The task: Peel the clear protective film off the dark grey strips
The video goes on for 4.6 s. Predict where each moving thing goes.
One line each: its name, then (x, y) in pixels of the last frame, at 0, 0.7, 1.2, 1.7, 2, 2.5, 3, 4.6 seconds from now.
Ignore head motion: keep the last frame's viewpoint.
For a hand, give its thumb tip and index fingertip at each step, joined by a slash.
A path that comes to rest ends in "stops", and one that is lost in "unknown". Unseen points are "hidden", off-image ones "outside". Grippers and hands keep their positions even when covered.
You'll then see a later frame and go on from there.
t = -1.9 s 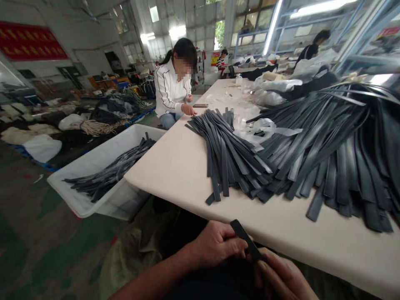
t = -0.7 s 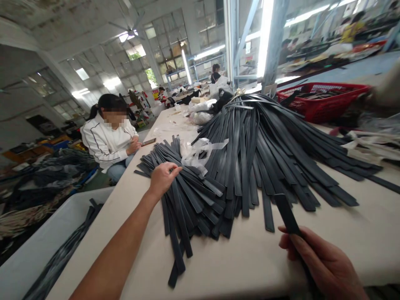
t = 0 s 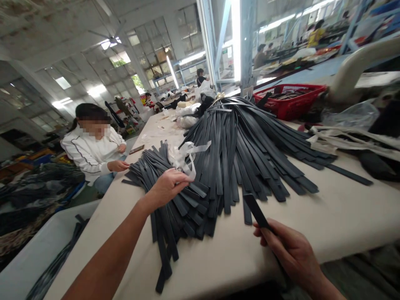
dark grey strip: (269, 235) (207, 232) (223, 285) (240, 291) (238, 297) outside outside (209, 290)
clear plastic film sleeve: (190, 165) (175, 180) (179, 205) (172, 214) (177, 206) (176, 200) (166, 203) (167, 207)
left hand: (188, 182)/(193, 183) (182, 216)/(186, 208) (216, 275)/(220, 270) (185, 242)/(187, 244) (191, 246)/(193, 243) (196, 262)/(198, 252) (212, 286)/(216, 273) (184, 250)/(179, 214)
right hand: (263, 232)/(254, 228) (204, 244)/(200, 249) (202, 267)/(191, 262) (240, 294)/outside (238, 297)/outside outside outside outside

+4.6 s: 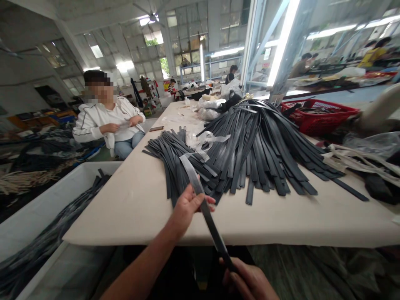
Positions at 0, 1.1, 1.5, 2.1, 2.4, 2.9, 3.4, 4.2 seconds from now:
dark grey strip: (212, 229) (206, 216) (209, 223) (211, 232) (213, 225) (215, 229) (210, 254) outside
clear plastic film sleeve: (191, 171) (193, 181) (198, 200) (205, 219) (212, 223) (215, 229) (210, 254) outside
left hand: (205, 195)/(199, 178) (204, 200)/(204, 202) (205, 207)/(206, 207) (205, 203)/(204, 204) (209, 205)/(207, 206) (216, 222)/(217, 218) (188, 172)/(187, 170) (241, 246)/(240, 230)
right hand: (231, 274)/(218, 268) (223, 241)/(221, 257) (230, 263)/(225, 279) (249, 296)/(232, 287) (243, 261)/(233, 255) (243, 255)/(231, 254) outside (266, 222)/(253, 217)

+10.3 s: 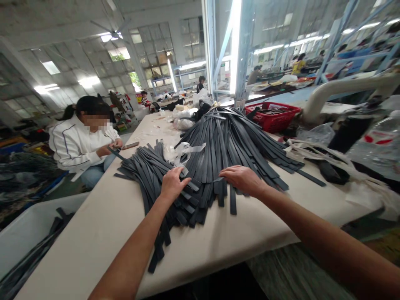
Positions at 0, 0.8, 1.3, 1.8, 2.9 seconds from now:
dark grey strip: (230, 171) (228, 248) (241, 226) (252, 227) (239, 256)
clear plastic film sleeve: (183, 161) (181, 187) (189, 196) (200, 193) (194, 192)
left hand: (187, 178)/(185, 172) (174, 244)/(184, 239) (186, 245)/(191, 237) (207, 241)/(210, 242) (199, 222)/(200, 222)
right hand: (223, 178)/(221, 181) (191, 226)/(185, 234) (191, 224)/(188, 230) (203, 226)/(203, 236) (226, 255)/(229, 257)

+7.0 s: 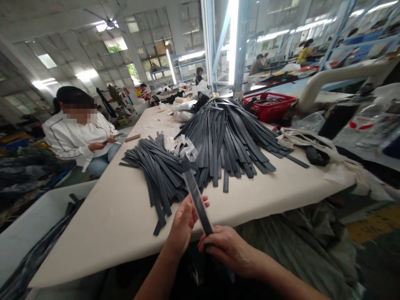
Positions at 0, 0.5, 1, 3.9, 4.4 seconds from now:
dark grey strip: (209, 233) (233, 292) (259, 260) hidden outside
clear plastic film sleeve: (209, 233) (233, 292) (259, 260) hidden outside
left hand: (189, 204)/(197, 194) (215, 209)/(221, 209) (229, 224)/(232, 227) (181, 218)/(183, 209) (172, 210)/(166, 195)
right hand: (206, 249)/(200, 256) (232, 190)/(219, 188) (222, 209)/(210, 210) (356, 223)/(351, 202) (316, 209)/(305, 198)

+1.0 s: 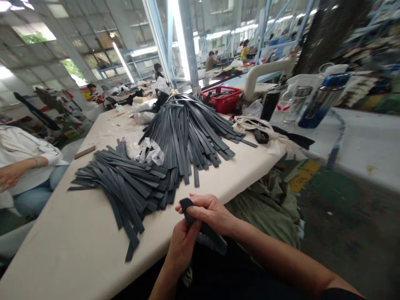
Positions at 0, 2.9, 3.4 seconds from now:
dark grey strip: (219, 247) hidden (331, 149)
clear plastic film sleeve: (219, 247) hidden (331, 149)
left hand: (199, 218)/(204, 219) (152, 230)/(154, 219) (144, 222)/(135, 209)
right hand: (186, 208)/(177, 212) (288, 181)/(283, 167) (264, 179)/(256, 172)

